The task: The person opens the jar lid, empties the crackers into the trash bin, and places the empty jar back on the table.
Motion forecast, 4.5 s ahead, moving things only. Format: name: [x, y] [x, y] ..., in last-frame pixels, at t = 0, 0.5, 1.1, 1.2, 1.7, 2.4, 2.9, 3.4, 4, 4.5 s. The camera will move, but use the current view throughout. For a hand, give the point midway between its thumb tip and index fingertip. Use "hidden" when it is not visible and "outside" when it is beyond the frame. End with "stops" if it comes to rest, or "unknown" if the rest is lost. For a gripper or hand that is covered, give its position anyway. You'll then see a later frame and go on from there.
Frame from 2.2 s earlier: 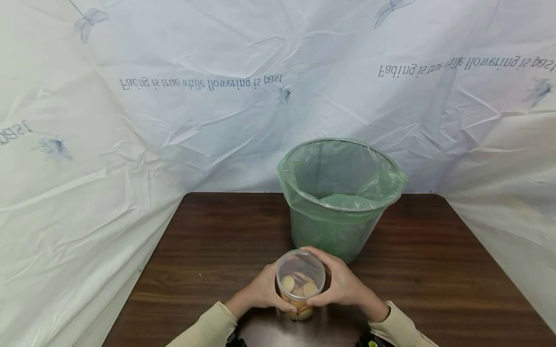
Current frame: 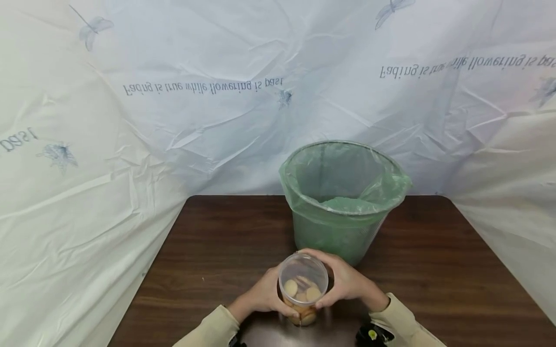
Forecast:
right hand: [309, 279] [309, 279] [309, 278] [309, 277] [308, 275] [309, 274] [314, 268] [315, 275] [311, 278] [308, 280]

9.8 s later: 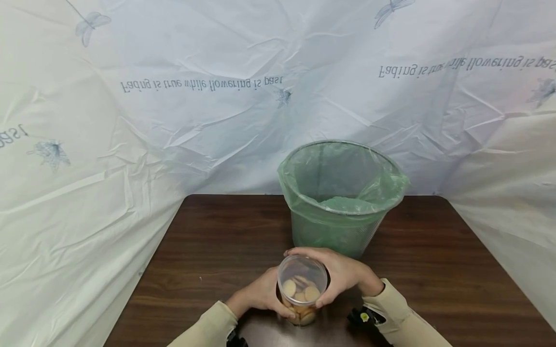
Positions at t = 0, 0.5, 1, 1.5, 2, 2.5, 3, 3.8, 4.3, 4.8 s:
right hand: [303, 278] [311, 275] [313, 269] [315, 276] [314, 277] [315, 281] [314, 283] [312, 284] [308, 284] [307, 281]

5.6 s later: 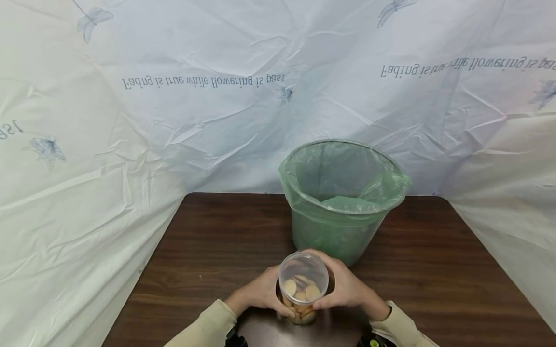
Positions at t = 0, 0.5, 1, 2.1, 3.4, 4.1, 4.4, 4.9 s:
right hand: [309, 279] [309, 276] [308, 274] [310, 275] [315, 269] [320, 270] [319, 276] [316, 278]

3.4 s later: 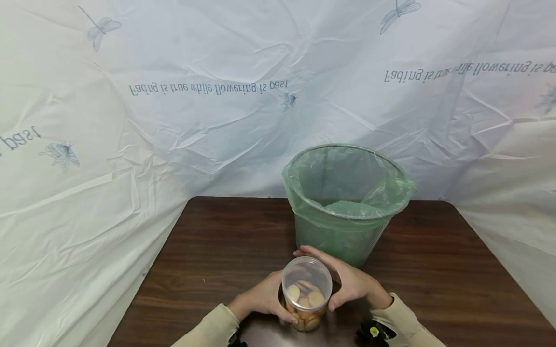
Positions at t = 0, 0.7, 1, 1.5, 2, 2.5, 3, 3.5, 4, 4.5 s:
right hand: [318, 274] [322, 275] [322, 280] [318, 283] [312, 287] [308, 288] [308, 287] [309, 286] [310, 286] [312, 276]

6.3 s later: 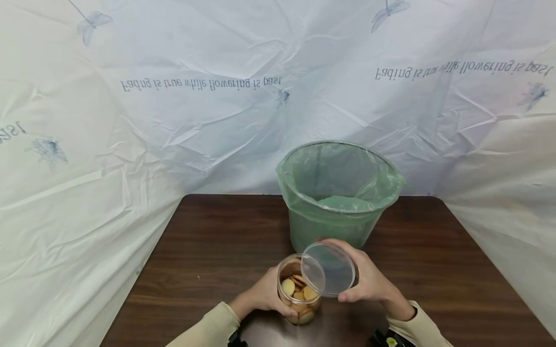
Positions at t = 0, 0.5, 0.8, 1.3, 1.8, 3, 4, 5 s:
clear round plastic lid: [328, 269] [338, 271] [344, 275] [346, 278] [348, 280] [351, 286] [351, 291] [348, 295]
right hand: [332, 267] [342, 268] [349, 270] [351, 276] [353, 280] [358, 288] [357, 293] [353, 297]

